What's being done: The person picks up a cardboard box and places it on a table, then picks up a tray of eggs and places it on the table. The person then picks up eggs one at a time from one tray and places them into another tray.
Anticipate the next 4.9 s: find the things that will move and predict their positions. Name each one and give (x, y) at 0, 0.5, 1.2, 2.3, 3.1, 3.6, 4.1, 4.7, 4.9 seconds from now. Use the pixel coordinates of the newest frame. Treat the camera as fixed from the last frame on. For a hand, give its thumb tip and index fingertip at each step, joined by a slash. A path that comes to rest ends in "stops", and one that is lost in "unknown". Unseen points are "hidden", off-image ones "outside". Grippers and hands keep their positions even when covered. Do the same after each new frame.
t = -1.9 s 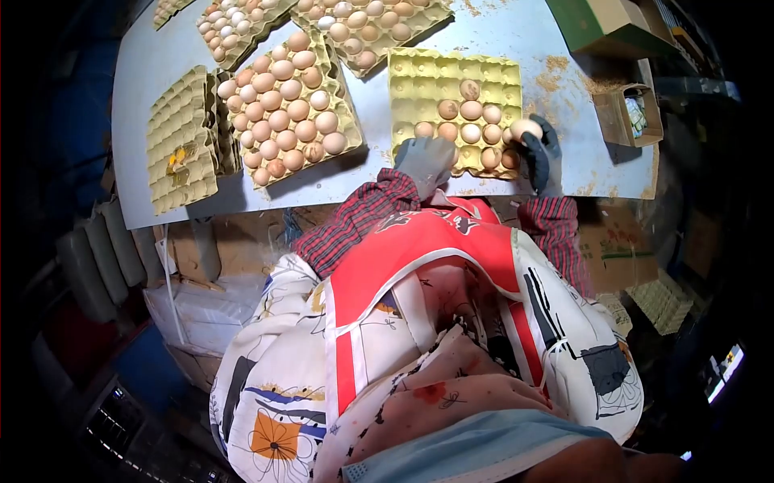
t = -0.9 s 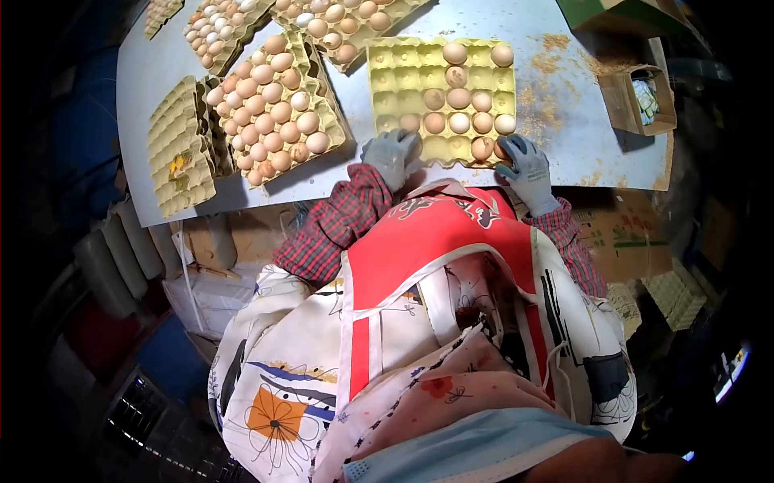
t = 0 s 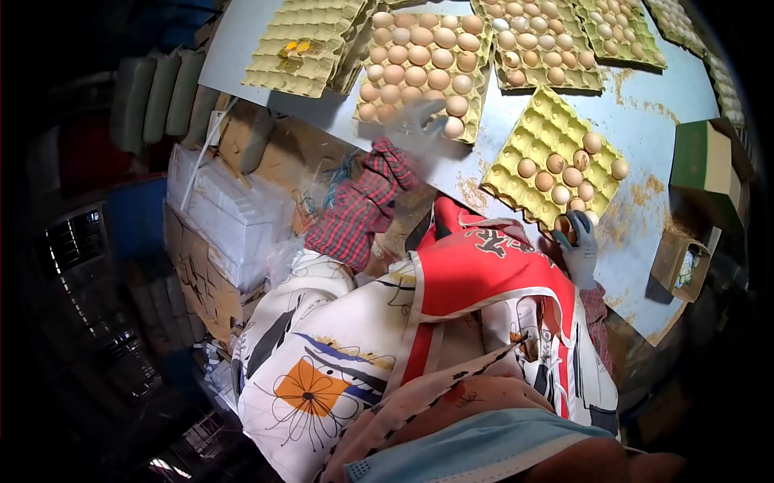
cream egg: hidden hidden (456, 127) hidden (449, 124) (548, 108) (541, 101) stops
brown egg: hidden hidden hidden hidden hidden hidden (407, 74) (431, 97) (443, 110)
left hand: (450, 122)/(448, 109) (423, 94)/(426, 72) (442, 87)/(448, 67) (564, 114)/(568, 105) (411, 119)/(418, 99) (443, 174)/(454, 162) (403, 135)/(406, 109) (433, 108)/(431, 84) (445, 116)/(444, 98)
right hand: (554, 232)/(564, 209) (456, 115)/(456, 94) (557, 153)/(560, 139) (578, 158)/(576, 151) (452, 131)/(454, 110) (542, 114)/(557, 102) (415, 125)/(418, 106) (444, 134)/(449, 109) (446, 130)/(457, 97)

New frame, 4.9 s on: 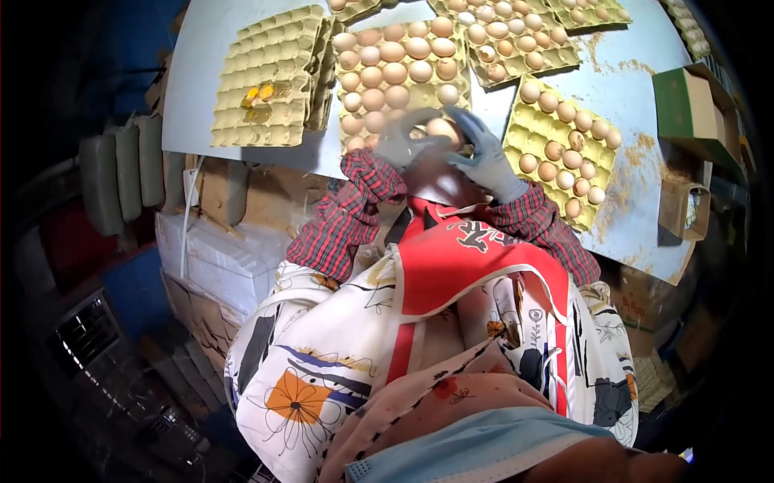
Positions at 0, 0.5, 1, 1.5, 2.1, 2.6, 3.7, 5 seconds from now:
brown egg: (440, 129) (565, 125) (613, 156) hidden hidden hidden hidden hidden
left hand: (445, 137)/(437, 116) (427, 122)/(429, 104) (416, 175)/(415, 157) (528, 181)/(535, 165) (415, 153)/(400, 131) (383, 136)/(374, 115) (360, 83)/(359, 61) (548, 146)/(560, 134)
right hand: (450, 152)/(454, 114) (560, 128)/(575, 113) (605, 151)/(623, 151) (588, 140)/(590, 137) (516, 134)/(520, 119) (396, 110)/(390, 97) (396, 72)/(394, 49) (603, 146)/(610, 142)

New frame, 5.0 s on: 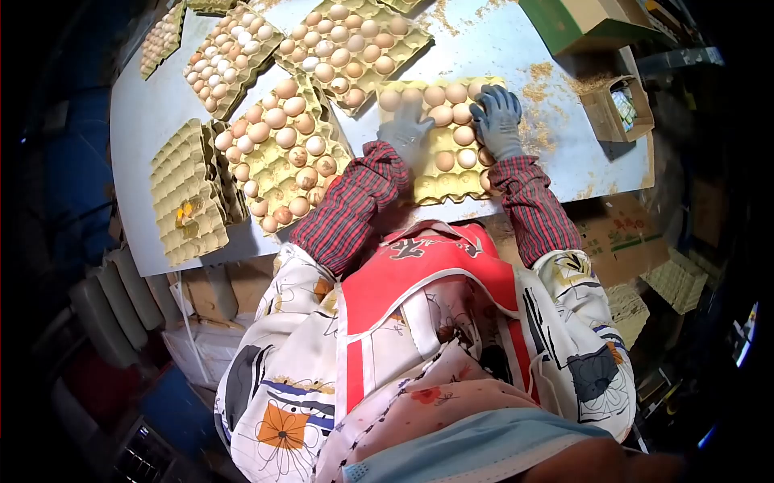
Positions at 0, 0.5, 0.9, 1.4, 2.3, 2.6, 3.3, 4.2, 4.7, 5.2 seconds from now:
stained brown egg: (487, 180) (487, 180) (487, 182) (516, 163) hidden hidden hidden hidden hidden hidden
white egg: (467, 158) (467, 158) (467, 158) (466, 157) (463, 148) (314, 209) hidden hidden hidden hidden
brown egg: (445, 161) (445, 161) hidden hidden (478, 159) (319, 189) hidden hidden hidden hidden
left hand: (424, 140)/(430, 122) (424, 158)/(421, 132) (450, 180)/(451, 156) (470, 173)/(468, 156) (482, 171)/(471, 151) (332, 200)/(303, 195) (247, 182)/(235, 176) (237, 163)/(228, 151) (214, 148)/(218, 139) (251, 139)/(244, 124)
right hand: (481, 106)/(486, 97) (505, 118)/(509, 103) (491, 196)/(488, 170) (510, 165)/(510, 141) (499, 138)/(493, 124) (491, 136)/(483, 121) (251, 162)/(240, 162) (268, 129)/(259, 119) (276, 89)/(274, 80) (281, 88)/(282, 77)

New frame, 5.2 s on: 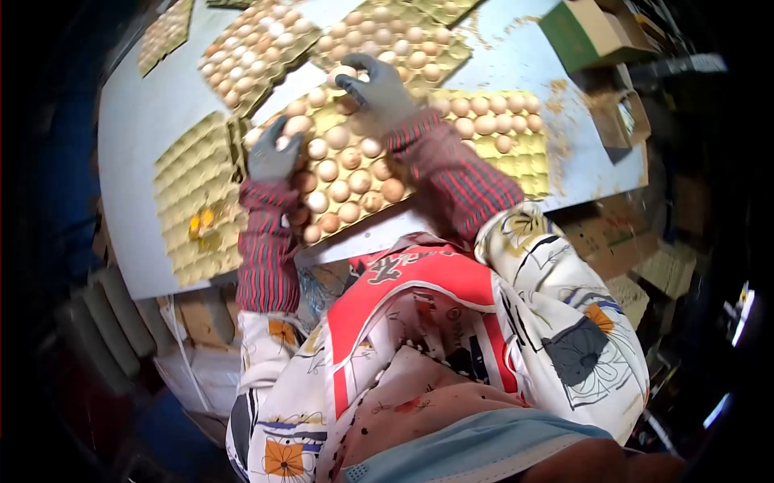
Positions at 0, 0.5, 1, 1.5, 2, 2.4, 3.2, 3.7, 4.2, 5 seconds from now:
pale brown egg: (530, 104) (530, 104) (530, 104) (530, 104) (530, 104) (530, 104) (530, 104) (530, 104) (529, 104) (533, 85)
cream egg: (439, 107) (439, 107) (439, 107) (439, 107) (439, 107) (439, 107) (439, 107) (439, 107) (438, 107) (456, 118)
cream egg: (343, 76) (488, 144) (491, 146) hidden hidden hidden hidden hidden hidden hidden
cream egg: hidden hidden hidden hidden (252, 139) (252, 139) (375, 164) (523, 170) hidden hidden
left hand: (303, 135)/(289, 119) (460, 161)/(454, 141) (464, 159)/(459, 153) (516, 160)/(508, 144) (526, 173)/(525, 152) (344, 220)/(326, 206) (359, 169)/(347, 133) (299, 113)/(295, 93) (455, 184)/(458, 169) (274, 204)/(275, 197)
right hand: (347, 81)/(345, 71) (496, 145)/(503, 135) (519, 146)/(522, 132) (569, 149)/(567, 134) (552, 161)/(544, 145) (342, 141)/(334, 119) (382, 143)/(357, 143) (511, 177)/(519, 159) (477, 179)/(485, 159) (440, 161)/(439, 138)

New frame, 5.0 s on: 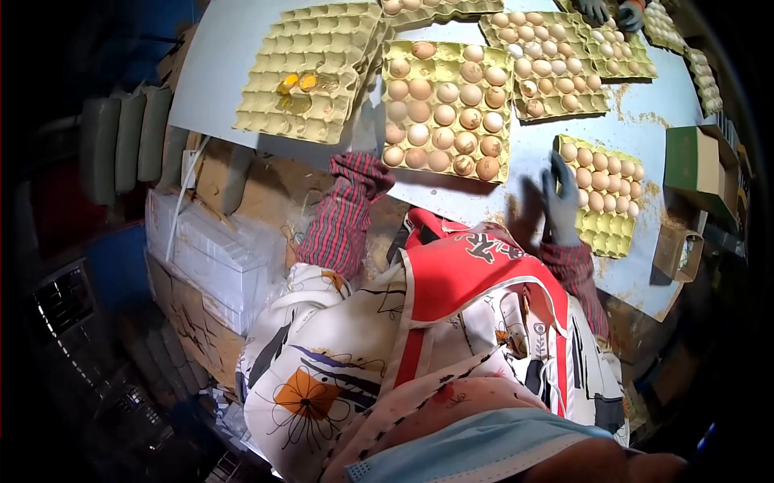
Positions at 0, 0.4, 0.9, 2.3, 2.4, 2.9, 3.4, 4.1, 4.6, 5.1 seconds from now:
yellow egg tray: (446, 111) (447, 110) (453, 109) (334, 96) stops
left hand: (382, 110)/(383, 107) (379, 100)/(392, 102) (380, 97)/(381, 92) (411, 74)/(417, 52) (414, 74)/(421, 55) (570, 218)/(586, 205) (527, 227)/(533, 210) (474, 129)/(474, 114) (416, 112)/(423, 105) (586, 229)/(596, 216)
right hand: (545, 174)/(554, 155) (495, 123)/(510, 108) (490, 112)/(499, 108) (456, 101)/(457, 81) (470, 106)/(481, 91) (605, 222)/(623, 223) (556, 214)/(569, 200) (505, 126)/(505, 111) (569, 215)/(562, 203) (634, 219)/(643, 216)

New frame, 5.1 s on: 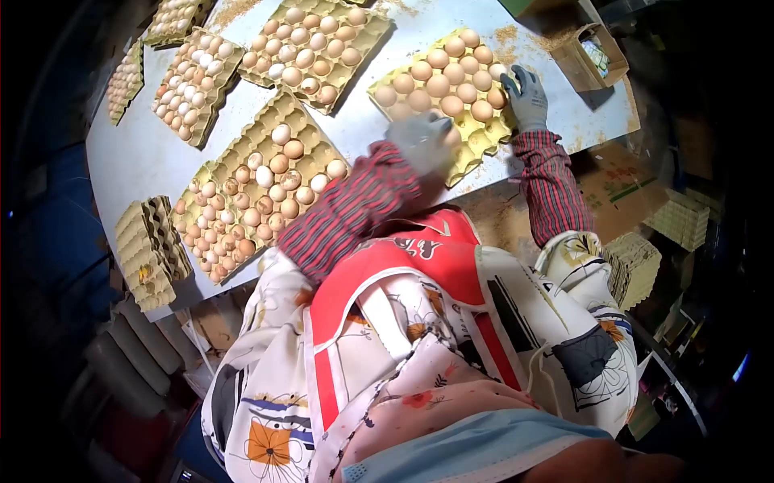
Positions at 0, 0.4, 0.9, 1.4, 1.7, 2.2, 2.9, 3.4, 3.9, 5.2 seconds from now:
brown egg: hidden hidden hidden hidden (213, 240) (392, 179) (517, 120) (480, 133) hidden hidden
left hand: (445, 148)/(444, 126) (507, 153)/(513, 132) (517, 120)/(518, 101) (264, 221)/(251, 226) (237, 228)/(233, 221) (275, 237)/(263, 224) (321, 213)/(306, 196) (320, 229)/(306, 216) (279, 246)/(264, 227) (212, 281)/(216, 263)
right hand: (502, 81)/(512, 68) (545, 124)/(546, 116) (539, 126)/(540, 119) (340, 184)/(328, 166) (312, 186)/(311, 170) (415, 177)/(405, 154) (511, 124)/(528, 109) (341, 184)/(320, 167) (318, 178)/(314, 165) (307, 205)/(287, 197)

